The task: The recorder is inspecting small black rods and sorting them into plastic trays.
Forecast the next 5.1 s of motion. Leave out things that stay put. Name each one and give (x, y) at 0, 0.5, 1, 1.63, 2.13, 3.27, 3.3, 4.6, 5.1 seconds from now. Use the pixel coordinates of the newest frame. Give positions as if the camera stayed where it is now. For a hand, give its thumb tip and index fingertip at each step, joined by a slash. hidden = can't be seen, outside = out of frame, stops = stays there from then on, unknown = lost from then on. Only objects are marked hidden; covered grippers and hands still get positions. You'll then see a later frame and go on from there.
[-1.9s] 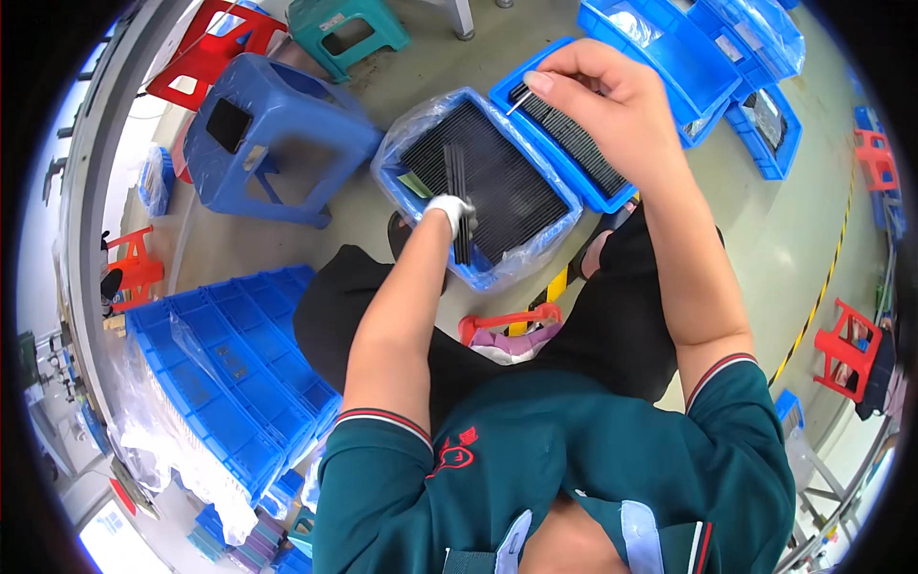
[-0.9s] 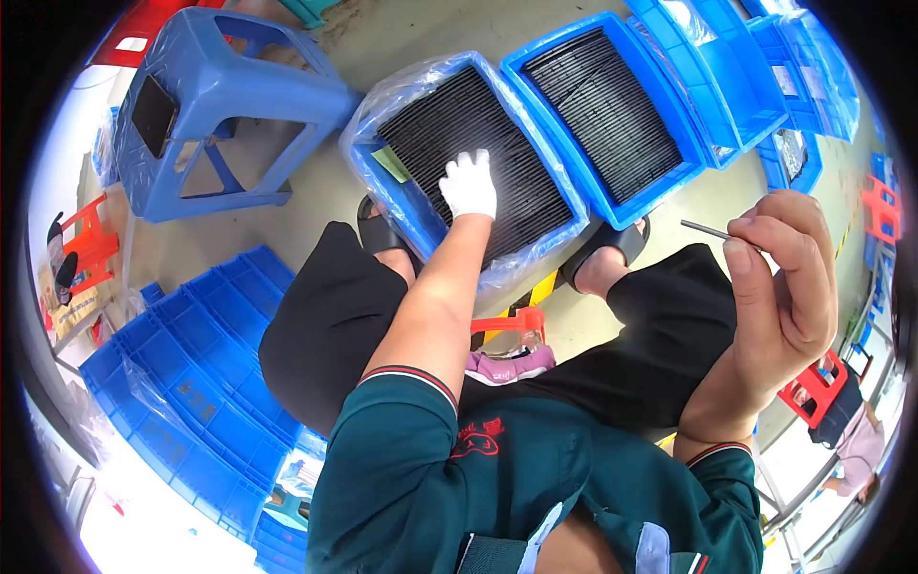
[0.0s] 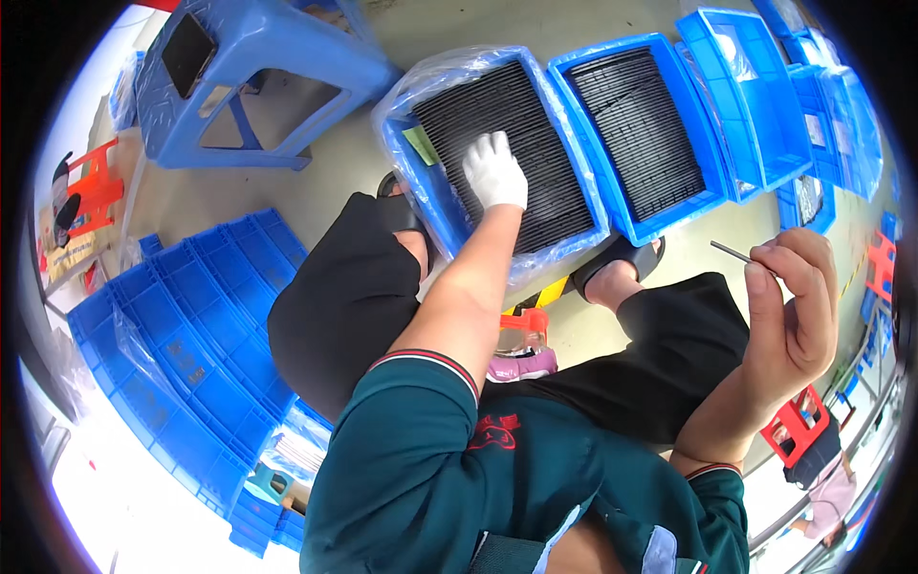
small metal pin: (732, 253) (749, 250) (838, 295) (839, 352) (839, 347) (822, 339) (821, 338) (795, 234) (682, 155)
bundle of black rods: hidden hidden hidden hidden hidden hidden hidden (570, 182) (478, 215)
left hand: (510, 160)/(497, 138) (459, 150)/(447, 165) (558, 117)/(537, 91) (619, 100)/(604, 65) (620, 100)/(603, 74) (627, 101)/(621, 98) (628, 99)/(620, 96) (569, 177)/(583, 67) (415, 183)/(448, 99)
right hand: (744, 261)/(764, 257) (768, 265)/(785, 260) (854, 310)/(856, 309) (853, 356)/(840, 355) (851, 350)/(838, 348) (831, 344)/(828, 346) (829, 343)/(828, 345) (823, 249)/(811, 229) (725, 171)/(705, 161)

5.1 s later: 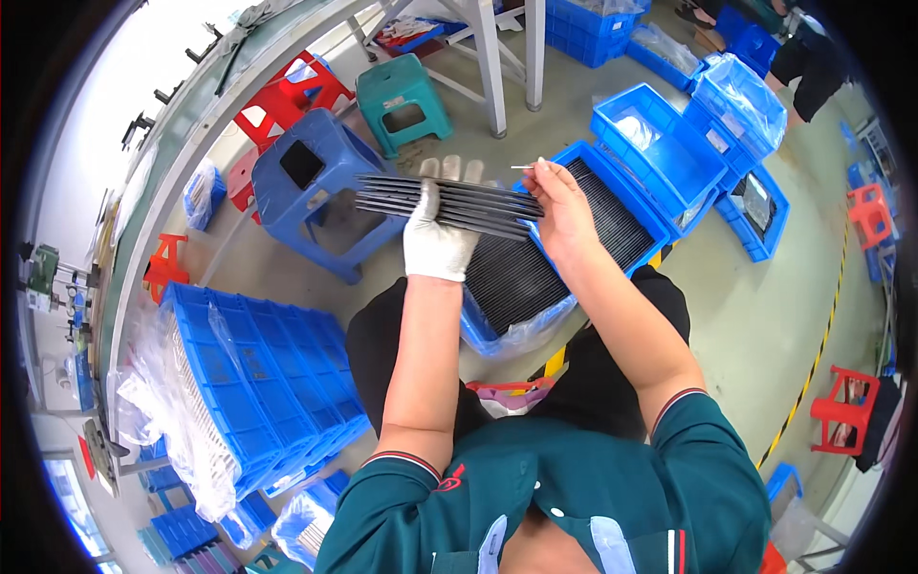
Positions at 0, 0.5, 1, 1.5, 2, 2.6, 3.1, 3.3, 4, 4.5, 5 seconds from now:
small metal pin: (524, 168) (512, 167) (503, 172) (480, 218) (482, 218) (486, 218) (485, 219) (481, 224) (486, 219) stops
bundle of black rods: (449, 204) (448, 181) (435, 195) (413, 216) stops
left hand: (426, 182)/(433, 164) (450, 157)/(455, 142) (429, 171)/(434, 155) (410, 192)/(416, 180) (418, 194)/(422, 188) (421, 194)/(426, 185) (414, 194)/(423, 178) (415, 193)/(424, 177) (423, 195)/(430, 184) stops
right hand: (542, 163)/(537, 167) (531, 159)/(523, 160) (523, 162)/(518, 163) (489, 212)/(492, 206) (483, 226)/(485, 220) (492, 205)/(499, 201) (492, 211)/(498, 207) (489, 215)/(495, 210) (488, 234)/(496, 225) (490, 204)/(497, 201) (477, 235)/(481, 228)

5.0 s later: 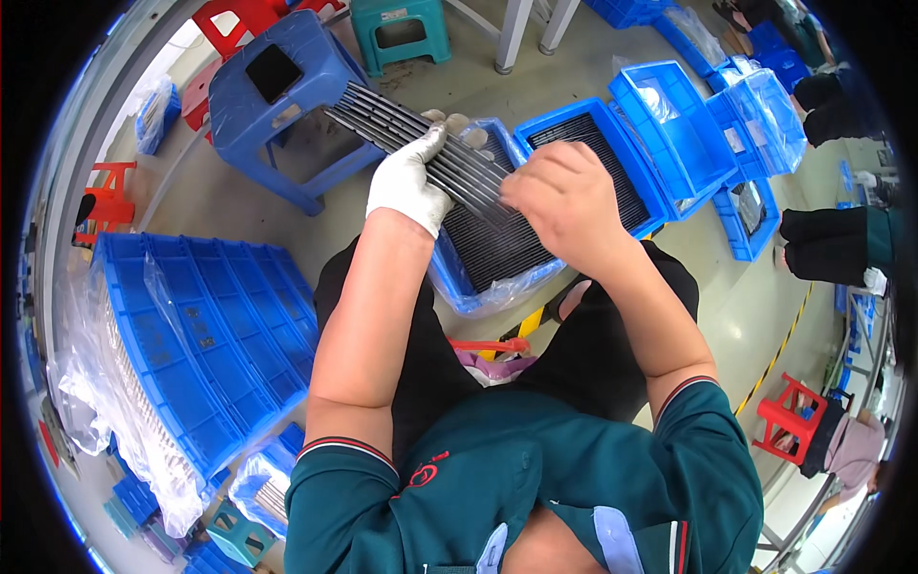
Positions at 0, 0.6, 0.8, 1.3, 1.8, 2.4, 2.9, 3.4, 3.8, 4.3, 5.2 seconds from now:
small metal pin: (533, 173) (531, 173) (531, 173) hidden hidden hidden (510, 187) (504, 190) hidden hidden hidden
bundle of black rods: (423, 152) (428, 146) (431, 147) (426, 151) (428, 150) (426, 146) (438, 149) (438, 146) (440, 144) (428, 149) (410, 146)
left hand: (436, 126)/(439, 116) (444, 130)/(443, 113) (444, 132)/(444, 117) (442, 130)/(440, 119) (447, 130)/(442, 120) (449, 131)/(441, 121) (441, 128)/(435, 114) (434, 127)/(436, 101) (441, 131)/(444, 98) (441, 136)/(434, 118) (426, 134)/(415, 122)
right hand: (513, 194)/(522, 188) (526, 177)/(530, 170) (535, 167)/(539, 161) (514, 187)/(519, 180) (519, 184)/(524, 176) (508, 208)/(502, 198) (519, 179)/(528, 172) (518, 182)/(522, 173) (513, 192)/(515, 186) (503, 200)/(512, 193) (493, 211)/(489, 205)

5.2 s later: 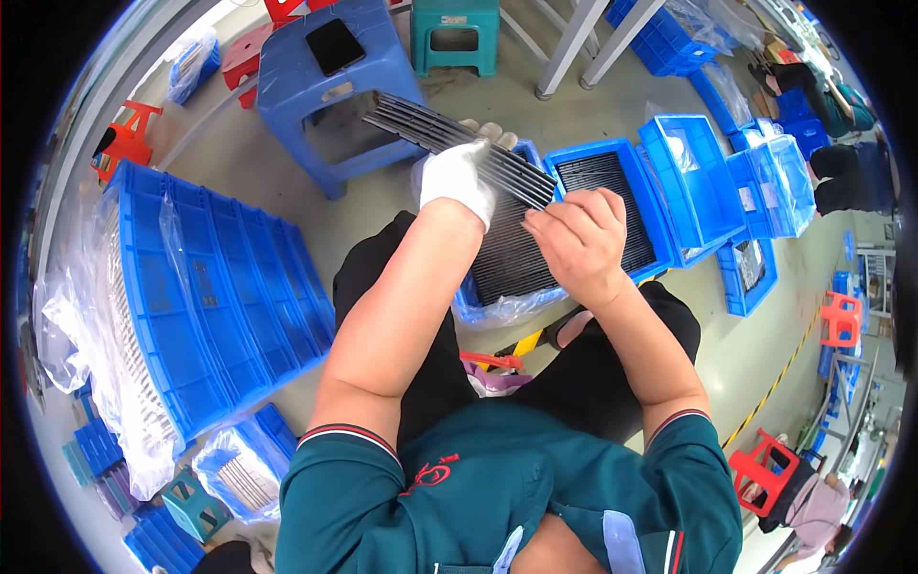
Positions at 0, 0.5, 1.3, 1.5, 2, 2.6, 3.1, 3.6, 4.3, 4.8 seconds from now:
small metal pin: hidden hidden hidden (679, 217) (675, 217) (667, 219) (664, 217) (656, 213) (758, 240) (699, 319)
bundle of black rods: (462, 148) (480, 155) (486, 244) (485, 215) hidden hidden hidden hidden hidden hidden
left hand: (480, 140)/(472, 126) (502, 145)/(500, 134) (483, 258)/(478, 259) (489, 215)/(485, 216) (506, 217)/(500, 196) (502, 195)/(497, 186) (501, 197)/(499, 193) (519, 209)/(510, 193) (466, 200)/(443, 200) (587, 199)/(582, 182)
right hand: (536, 225)/(536, 217) (544, 219)/(553, 216) (677, 214)/(689, 212) (686, 223)/(697, 214) (678, 228)/(693, 211) (670, 228)/(685, 213) (666, 228)/(681, 212) (661, 223)/(675, 208) (768, 246)/(772, 247) (704, 327)/(714, 323)

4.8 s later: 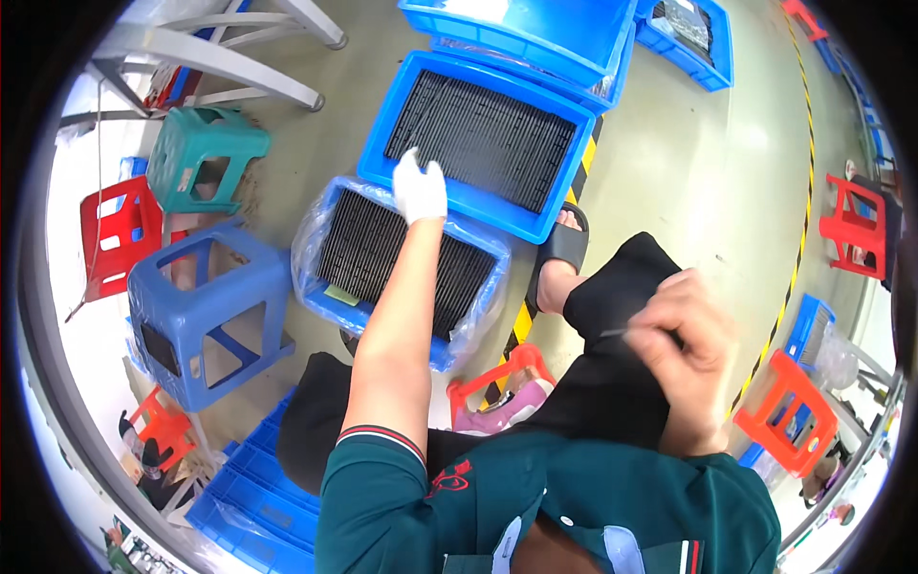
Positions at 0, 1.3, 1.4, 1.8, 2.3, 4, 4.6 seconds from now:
small metal pin: (614, 333) (654, 332) (653, 331) (652, 333) (658, 331) hidden (276, 364)
bundle of black rods: hidden hidden hidden hidden (511, 155) (234, 405) (242, 396)
left hand: (433, 164)/(413, 153) (544, 180)/(526, 158) (542, 175)/(528, 156) (531, 159)/(520, 149) (521, 169)/(522, 166) (216, 395)/(203, 367) (235, 383)/(224, 365)
right hand: (634, 333)/(647, 322) (661, 353)/(675, 322) (659, 354)/(674, 321) (663, 351)/(676, 328) (666, 349)/(683, 321) (238, 364)/(244, 349) (279, 366)/(272, 352)

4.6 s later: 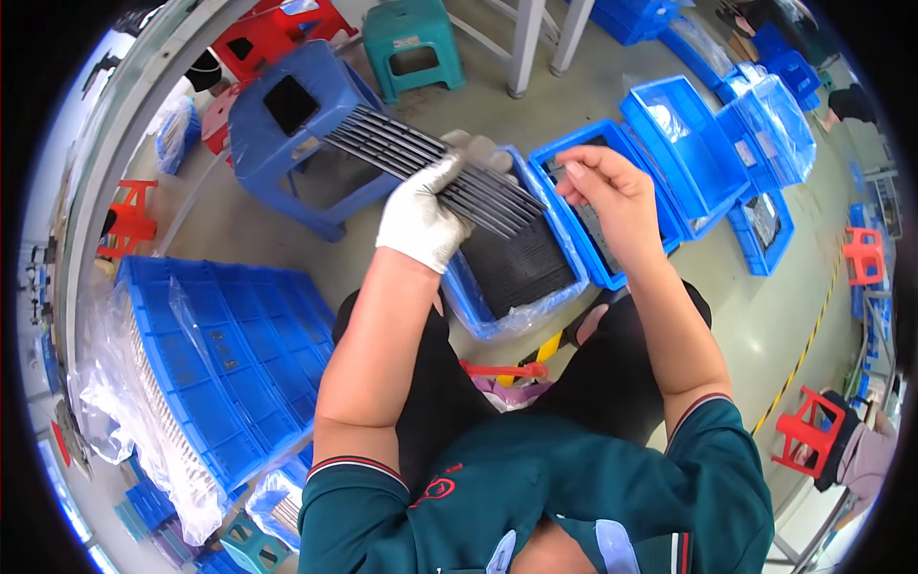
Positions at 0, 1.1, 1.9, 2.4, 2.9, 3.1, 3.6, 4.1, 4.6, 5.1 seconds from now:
small metal pin: (558, 168) hidden (554, 135) (594, 120) hidden hidden hidden (500, 271) (501, 291) (498, 275)
bundle of black rods: (435, 171) (485, 183) (571, 250) (573, 284) (516, 190) (491, 169) (444, 153) (488, 156) (479, 181) (471, 181)
single black rod: hidden hidden hidden (592, 192) (570, 119) (516, 136) hidden hidden hidden hidden
left hand: (453, 155)/(459, 138) (520, 192)/(531, 176) (591, 292)/(597, 274) (582, 318)/(588, 306) (537, 185)/(546, 169) (498, 153)/(514, 135) (471, 149)/(472, 128) (531, 190)/(536, 161) (492, 158)/(521, 150) (479, 156)/(492, 143)
right hand: (572, 169)/(560, 161) (711, 134)/(702, 126) (571, 153)/(562, 152) (615, 119)/(611, 121) (667, 142)/(659, 130) (587, 174)/(597, 158) (542, 188)/(542, 188) (521, 270)/(514, 262) (523, 283)/(518, 280) (528, 269)/(519, 266)

